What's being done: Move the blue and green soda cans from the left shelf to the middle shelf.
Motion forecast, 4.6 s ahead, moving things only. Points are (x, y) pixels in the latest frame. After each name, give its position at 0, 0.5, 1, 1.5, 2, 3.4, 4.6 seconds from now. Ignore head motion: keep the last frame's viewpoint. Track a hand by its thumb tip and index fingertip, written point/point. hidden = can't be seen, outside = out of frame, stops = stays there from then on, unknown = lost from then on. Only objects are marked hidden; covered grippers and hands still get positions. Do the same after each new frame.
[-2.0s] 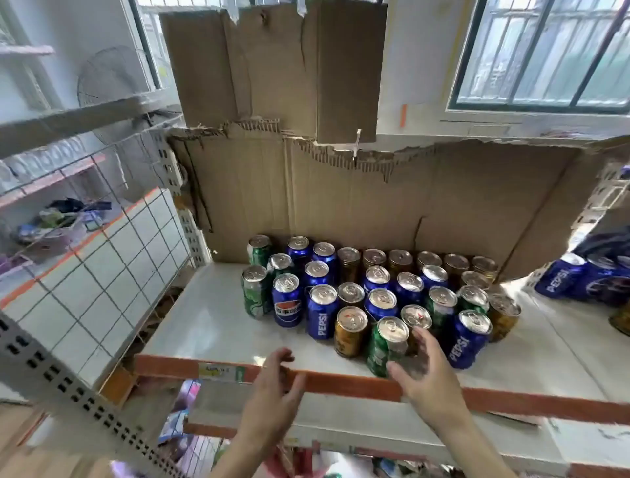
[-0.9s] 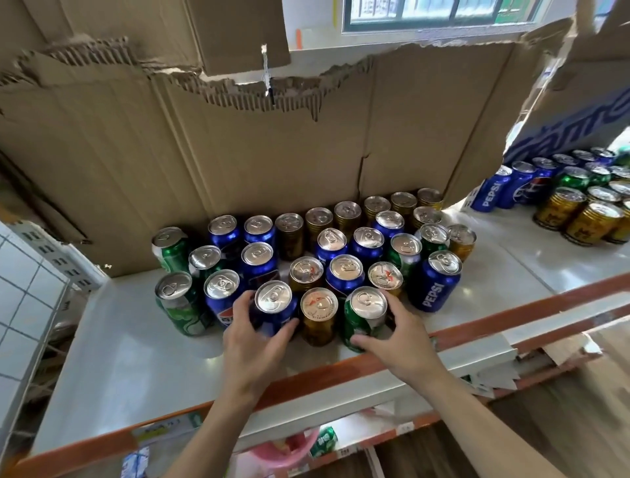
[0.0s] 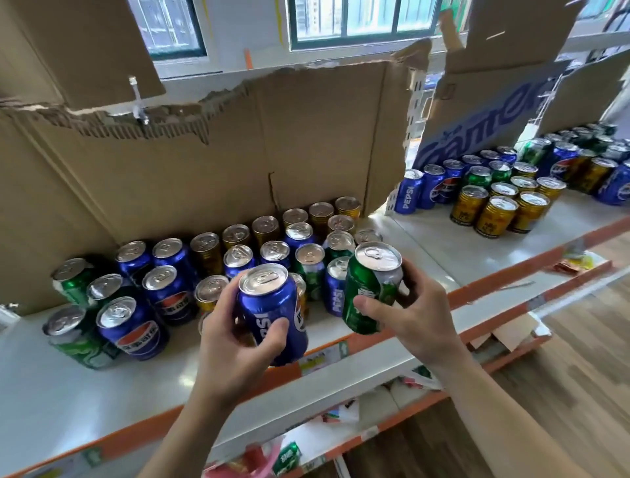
blue Pepsi can: (273, 313) (522, 277) (533, 229) (459, 200) (429, 205) stops
green soda can: (372, 288) (566, 262) (572, 226) (506, 192) (495, 182) (605, 175) (589, 174)
left hand: (284, 326)/(265, 275) (536, 290)/(499, 236) (553, 242)/(519, 201) (473, 205)/(446, 178) (442, 210)/(418, 191) (605, 172)/(578, 162) (608, 176)/(580, 171)
right hand: (356, 306)/(372, 255) (570, 280)/(578, 231) (583, 235)/(582, 195) (513, 197)/(515, 171) (505, 185)/(504, 161) (619, 171)/(625, 148) (628, 163)/(625, 140)

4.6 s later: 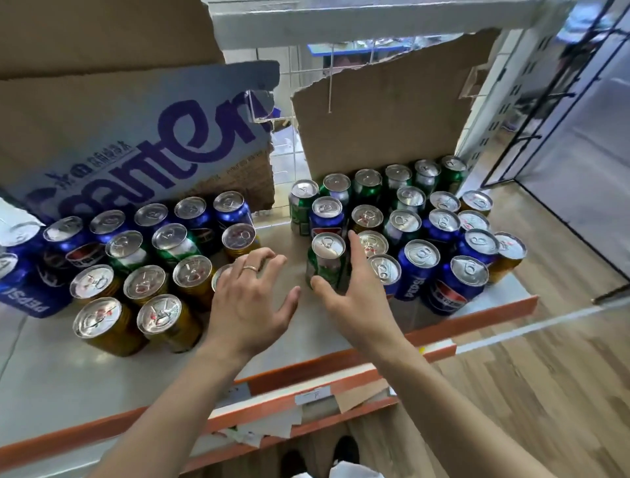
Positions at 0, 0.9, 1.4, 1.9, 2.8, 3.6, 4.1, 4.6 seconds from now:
gold drink can: (442, 206) (442, 206) (445, 206) (449, 206) (341, 233) outside outside outside
gold drink can: (474, 206) (474, 206) (480, 208) (474, 207) (415, 190) (81, 404) outside outside
left hand: (295, 290)/(279, 264) (448, 237)/(429, 212) (468, 211)/(465, 188) (442, 213)/(449, 191) (371, 238)/(323, 200) outside outside outside
right hand: (312, 278)/(346, 226) (500, 220)/(497, 195) (495, 217)/(481, 186) (477, 224)/(471, 195) (421, 204)/(411, 158) (50, 467)/(49, 350) outside outside

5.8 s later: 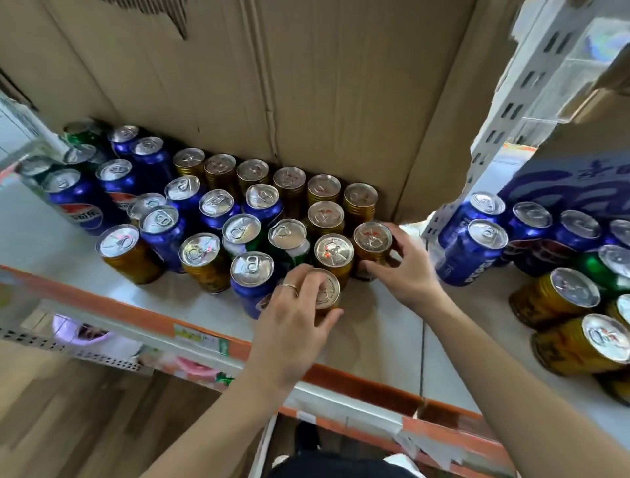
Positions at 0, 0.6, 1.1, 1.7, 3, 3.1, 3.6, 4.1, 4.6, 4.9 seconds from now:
green soda can: (602, 270) (602, 270) (602, 270) (602, 270) (602, 270) (611, 274) outside outside outside outside
left hand: (341, 318)/(323, 284) (338, 310)/(318, 263) (448, 351)/(424, 299) outside outside/(611, 240) outside/(610, 241) outside outside outside outside
right hand: (362, 266)/(374, 230) (363, 270)/(387, 222) (528, 355)/(538, 281) outside outside outside outside outside outside outside

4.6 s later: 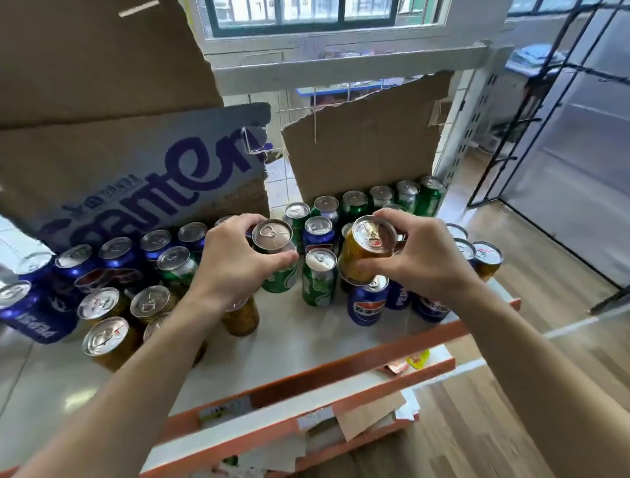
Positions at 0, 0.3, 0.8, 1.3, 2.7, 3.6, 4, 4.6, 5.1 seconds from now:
green soda can: (275, 255) (284, 248) (291, 246) (289, 253) hidden hidden hidden hidden hidden
gold drink can: (366, 250) (377, 239) (372, 233) (366, 230) outside outside stops
left hand: (299, 253)/(272, 220) (305, 244)/(278, 215) (308, 243)/(286, 222) (298, 246)/(275, 224) outside outside outside outside outside
right hand: (353, 269)/(366, 222) (370, 255)/(376, 219) (365, 243)/(373, 203) (358, 242)/(368, 195) outside outside outside outside outside

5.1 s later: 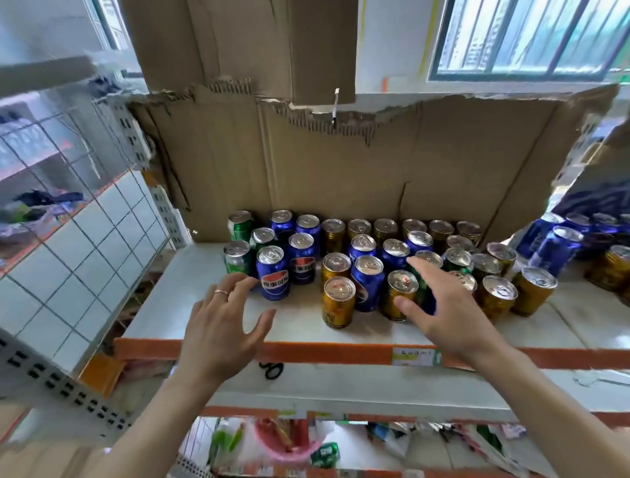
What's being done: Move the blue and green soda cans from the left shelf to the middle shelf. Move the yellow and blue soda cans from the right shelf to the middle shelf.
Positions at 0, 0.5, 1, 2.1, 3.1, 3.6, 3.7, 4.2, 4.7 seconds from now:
green soda can: (238, 260) (238, 260) (238, 260) (230, 256) (414, 301) outside outside outside outside
blue Pepsi can: (273, 273) (273, 273) (273, 273) (274, 272) (544, 368) outside outside outside outside
left hand: (272, 311)/(255, 284) (253, 284)/(235, 263) (241, 268)/(226, 243) (239, 266)/(226, 238) (429, 325)/(417, 266) outside outside outside outside
right hand: (397, 299)/(409, 254) (343, 264)/(350, 230) (313, 257)/(321, 228) (256, 277)/(275, 247) (524, 366)/(580, 326) outside outside outside outside

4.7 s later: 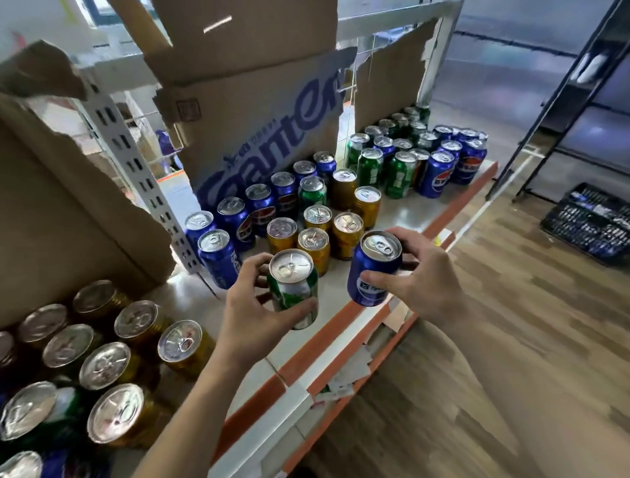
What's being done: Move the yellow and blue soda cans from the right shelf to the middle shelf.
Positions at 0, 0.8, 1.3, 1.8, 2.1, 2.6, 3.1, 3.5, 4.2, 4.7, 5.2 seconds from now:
green soda can: (293, 288) (319, 282) (395, 243) (431, 205) (429, 191) (428, 178) (425, 185) (429, 189) stops
blue Pepsi can: (374, 268) (342, 260) (337, 264) (332, 269) stops
blue Pepsi can: hidden (442, 136) (442, 136) (442, 136) (442, 136) (442, 136) (442, 136) (442, 136) (442, 136) (444, 136) (451, 84)
gold drink can: hidden hidden (479, 141) (479, 141) (479, 141) (479, 141) (479, 141) (479, 141) (479, 141) (479, 139) (478, 77)
left hand: (312, 308)/(278, 258) (348, 289)/(304, 260) (423, 250)/(384, 215) (452, 214)/(426, 181) (448, 200)/(422, 171) (445, 185)/(423, 162) (446, 190)/(418, 172) (458, 147)/(439, 143) (457, 134)/(439, 115) (456, 144)/(437, 127) (460, 89)/(435, 70)
right hand: (363, 280)/(379, 233) (342, 271)/(344, 228) (416, 220)/(409, 192) (480, 183)/(475, 166) (480, 180)/(483, 159) (477, 161)/(473, 143) (474, 159)/(464, 140) (486, 147)/(475, 132) (487, 143)/(474, 126) (480, 153)/(467, 139) (472, 94)/(462, 71)

